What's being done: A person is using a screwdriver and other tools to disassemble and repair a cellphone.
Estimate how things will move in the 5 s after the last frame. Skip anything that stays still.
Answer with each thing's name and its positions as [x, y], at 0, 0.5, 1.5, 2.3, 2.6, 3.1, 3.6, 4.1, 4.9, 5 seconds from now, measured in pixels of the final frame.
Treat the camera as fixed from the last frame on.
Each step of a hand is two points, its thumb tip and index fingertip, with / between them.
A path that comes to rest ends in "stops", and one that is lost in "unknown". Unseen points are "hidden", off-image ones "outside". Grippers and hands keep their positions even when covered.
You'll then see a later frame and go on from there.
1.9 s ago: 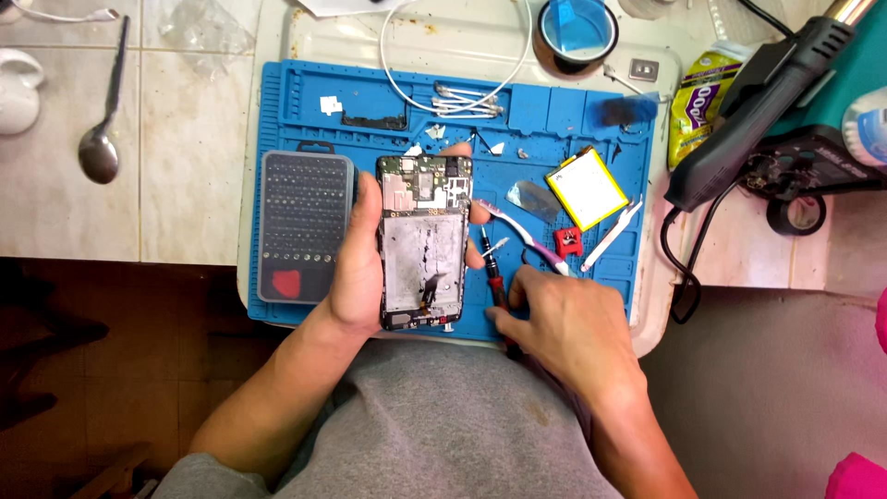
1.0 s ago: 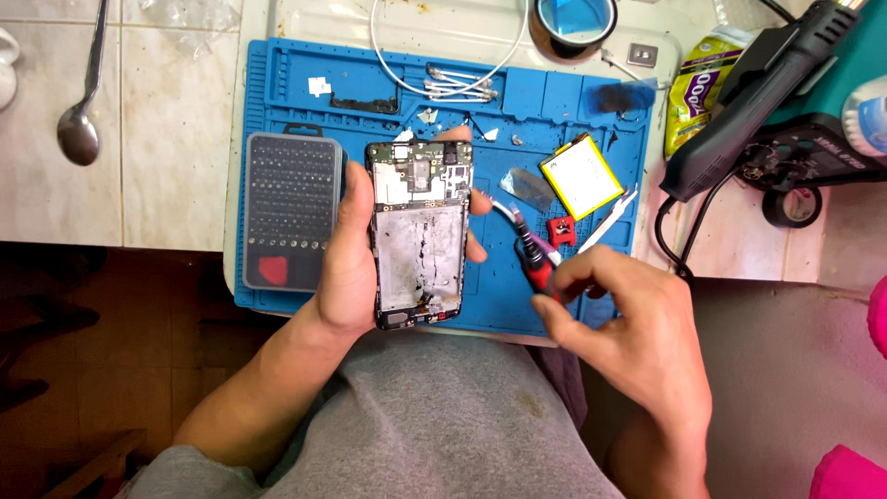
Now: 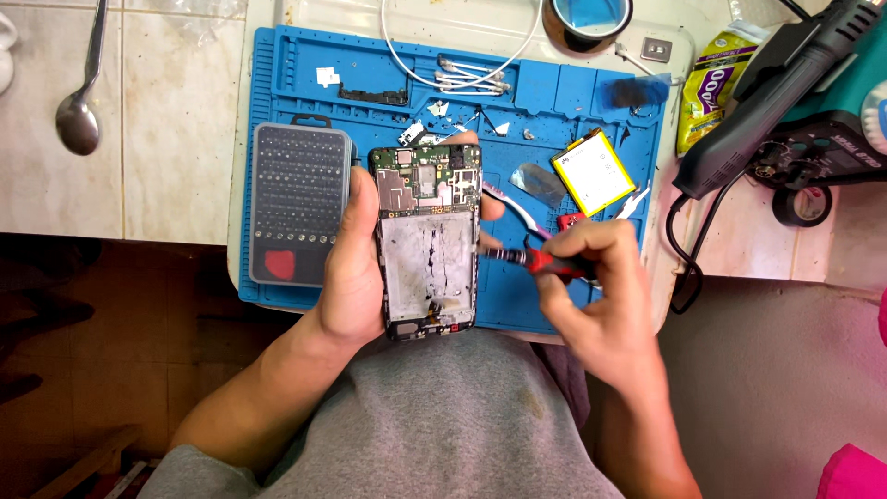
opened phone chassis with circuit board: [428, 241] [460, 248] [471, 243] stops
red and black screwdriver: [545, 262] [537, 262] [535, 251] [526, 243] [463, 198] [372, 184] [381, 169] [374, 166] [318, 195] [307, 186]
screwdriver bit case with clear lid: [299, 204] [299, 204] [299, 204] [299, 204] [299, 204] [299, 204] [299, 204] [299, 204] [296, 182] [302, 185]
small metal screwdriver bit: [529, 234] [530, 226] [488, 208] hidden hidden [325, 112] [352, 87] [342, 86] [282, 103] [289, 97]
left hand: [358, 174]/[470, 142] [406, 182]/[505, 200] [363, 207]/[388, 171] [246, 176]/[298, 206] [179, 150]/[238, 173] [125, 153]/[185, 164] [236, 182]/[259, 174] [266, 181]/[294, 143] [281, 229]/[271, 199] [291, 228]/[277, 219]
right hand: [548, 274]/[563, 252] [500, 255]/[510, 270] [528, 258]/[555, 276] [504, 253]/[545, 277] [399, 240]/[440, 223] [333, 228]/[384, 211] [340, 231]/[374, 207] [333, 221]/[373, 203] [293, 209]/[320, 227] [283, 192]/[297, 230]

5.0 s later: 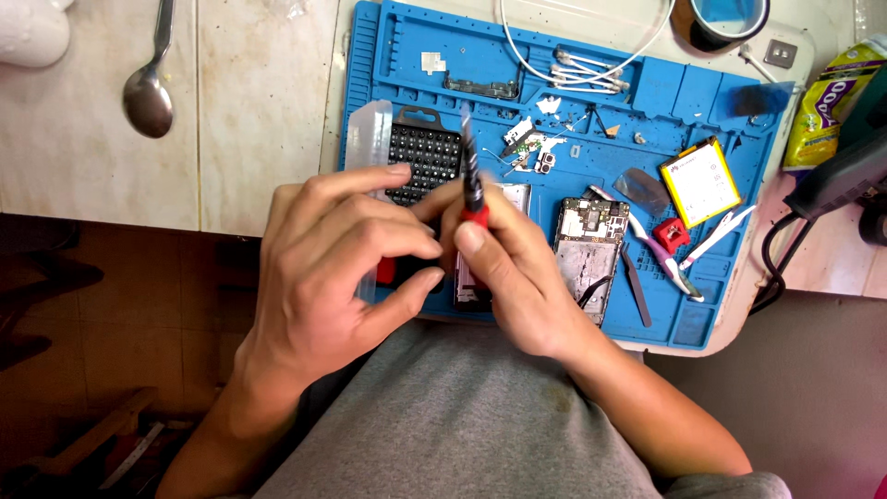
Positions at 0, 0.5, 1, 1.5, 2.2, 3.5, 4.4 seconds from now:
red and black screwdriver: [474, 219] [468, 234] [460, 243] [430, 243] [400, 247] [383, 233] [379, 231]
small metal screwdriver bit: [466, 122] [582, 178] [569, 191] [536, 185] hidden hidden hidden
left hand: [443, 258]/[428, 247] [450, 266]/[421, 252] [430, 273]/[408, 253] [398, 272]/[376, 258] [350, 285]/[362, 263] [322, 276]/[368, 262] [319, 275]/[362, 255]
right hand: [466, 233]/[447, 259] [469, 242]/[474, 212] [565, 195]/[554, 188] [541, 182]/[550, 189] [440, 236]/[420, 238] [425, 237]/[440, 239] [434, 237]/[435, 235]

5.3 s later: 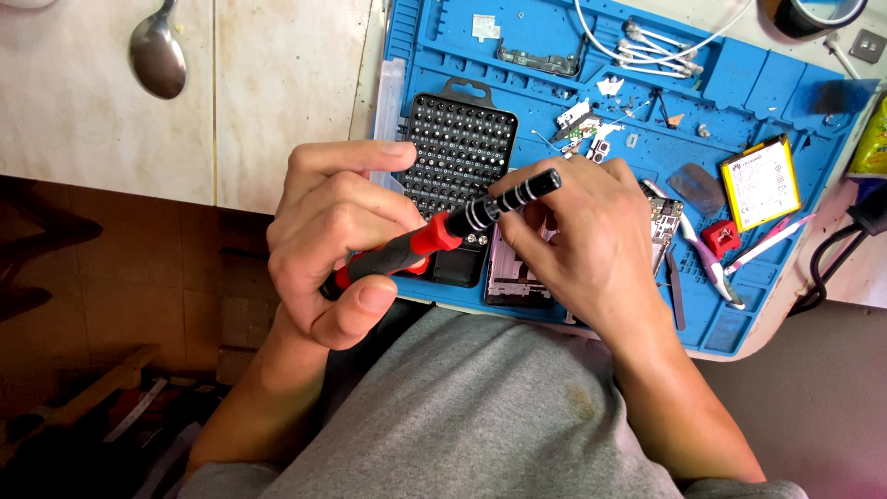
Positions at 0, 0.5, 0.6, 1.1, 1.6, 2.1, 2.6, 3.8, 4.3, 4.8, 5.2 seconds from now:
red and black screwdriver: [439, 233] [428, 232] [426, 232] [416, 231] [426, 232] [432, 233] [497, 259] [611, 243] [618, 261] [327, 188] [344, 200]
small metal screwdriver bit: hidden hidden hidden hidden hidden hidden [706, 208] [708, 216] [717, 225] [504, 203] [460, 198]
left hand: [377, 280]/[405, 254] [368, 280]/[396, 251] [365, 277]/[392, 251] [358, 276]/[389, 249] [361, 278]/[396, 249] [368, 283]/[409, 260] [434, 301]/[450, 275] [581, 270]/[545, 240] [575, 286]/[531, 273] [333, 273]/[379, 257] [325, 265]/[380, 254]
right hand: [510, 205]/[499, 195] [491, 208]/[484, 198] [488, 209]/[519, 216] [479, 207]/[510, 218] [468, 201]/[471, 197] [420, 217]/[465, 198] [723, 199]/[746, 208] [694, 233]/[707, 230] [724, 220]/[740, 219] [513, 210]/[516, 217] [470, 201]/[470, 205]

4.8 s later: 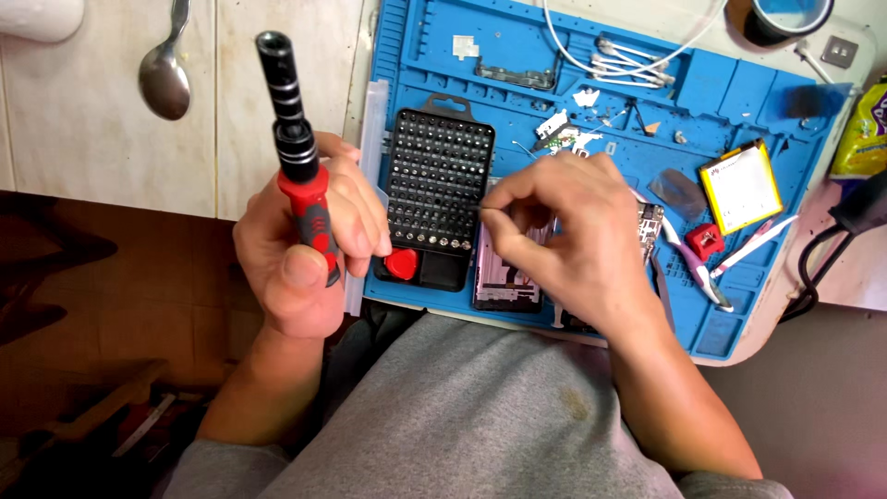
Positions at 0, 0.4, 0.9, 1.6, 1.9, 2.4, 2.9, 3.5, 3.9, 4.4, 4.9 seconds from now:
red and black screwdriver: [304, 187] [319, 198] [346, 202] [339, 195] [353, 200] [372, 203] [364, 190] [549, 192] [624, 198] [608, 209] [611, 265]
screwdriver bit case with clear lid: [432, 197] [425, 191] [427, 193] [423, 194] [427, 196] [445, 199] [445, 202] [463, 211] stops
small metal screwdriver bit: [484, 205] [444, 202] hidden hidden hidden hidden hidden hidden hidden hidden hidden
left hand: [303, 260]/[358, 253] [297, 253]/[358, 250] [318, 253]/[370, 246] [310, 254]/[373, 244] [328, 259]/[385, 249] [368, 260]/[406, 253] [366, 256]/[401, 253] [526, 239]/[511, 267] [613, 251]/[578, 268] [597, 247]/[546, 268] [593, 289]/[566, 283]
right hand: [493, 212]/[495, 217] [453, 204]/[454, 208] [448, 200]/[443, 198] [433, 202]/[448, 200] [431, 184]/[455, 210] [419, 201]/[461, 215] [429, 177]/[460, 198] [595, 296]/[601, 305] [590, 323]/[609, 328] [630, 324]/[641, 339] [797, 285]/[776, 270]

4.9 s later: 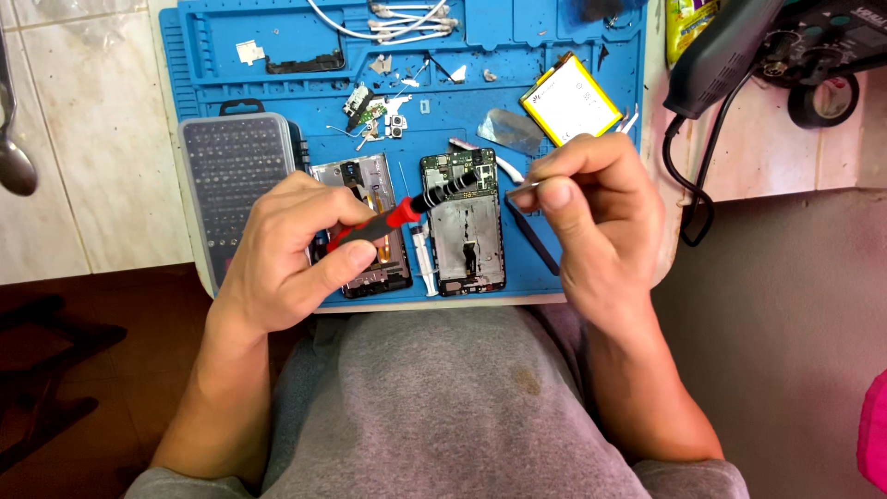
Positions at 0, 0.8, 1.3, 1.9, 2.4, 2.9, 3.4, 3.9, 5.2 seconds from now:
opened phone chassis with circuit board: [464, 222] [464, 222] [464, 222] [464, 222] [464, 222] [464, 222] [469, 226] [482, 226] [430, 224]
red and black screwdriver: [398, 216] [399, 224] [405, 219] [409, 212] [471, 202] [626, 178] [554, 183] [583, 183] [580, 137]
small metal screwdriver bit: [527, 187] [496, 194] [502, 184] [500, 193] [597, 192] [656, 84] [510, 116] [588, 117] hidden
left hand: [368, 244]/[370, 247] [371, 245]/[371, 236] [370, 243]/[372, 235] [378, 237]/[375, 220] [420, 228]/[431, 201] [453, 224]/[436, 142] [452, 204]/[449, 151] [436, 191]/[446, 158] [347, 161]/[449, 109]
right hand: [553, 183]/[550, 175] [526, 185]/[524, 182] [533, 176]/[537, 170] [524, 197]/[529, 182] [452, 219]/[452, 179] [620, 181]/[600, 165] [509, 195]/[545, 184] [509, 188]/[564, 196] [578, 147]/[595, 104]

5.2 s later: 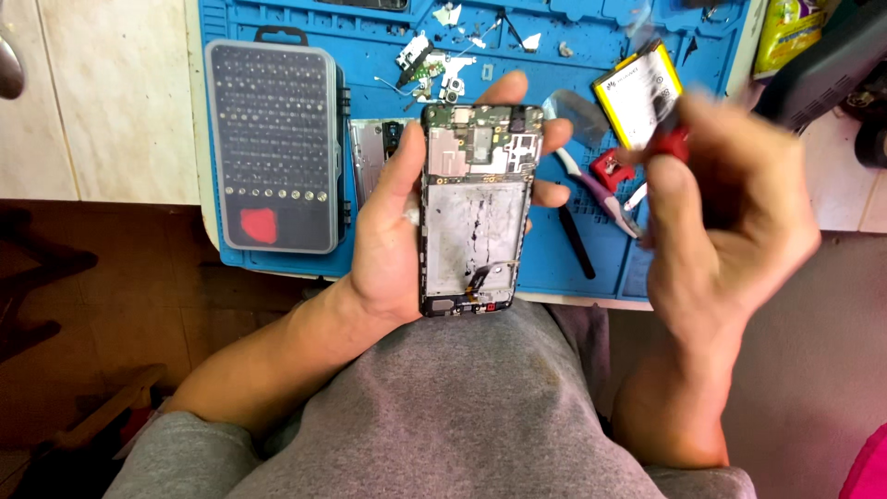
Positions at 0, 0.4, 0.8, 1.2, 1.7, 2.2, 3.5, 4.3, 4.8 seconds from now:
opened phone chassis with circuit board: [475, 211] [467, 209] [468, 214] [472, 218] [457, 240] [457, 285] [457, 277] [465, 275] [466, 270]
red and black screwdriver: [671, 146] [680, 191] [733, 164] [704, 181] [689, 204] [713, 248] [711, 230] [683, 224] [646, 227]
small metal screwdriver bit: hidden hidden [623, 32] [568, 111] [557, 169] [562, 211] [551, 184] [548, 182] [540, 187]
left hand: [408, 129]/[520, 86] [402, 121]/[511, 87] [402, 132]/[510, 96] [411, 138]/[518, 106] [420, 148]/[529, 117] [432, 164]/[544, 138] [412, 162]/[525, 135] [419, 175]/[522, 143] [424, 181]/[514, 149]
right hand: [668, 157]/[695, 111] [682, 214]/[739, 163] [749, 226]/[791, 192] [862, 281]/[826, 239] [851, 272]/[822, 249] [843, 263]/outside [830, 272]/outside [765, 261]/[847, 257] [711, 233]/[742, 236]

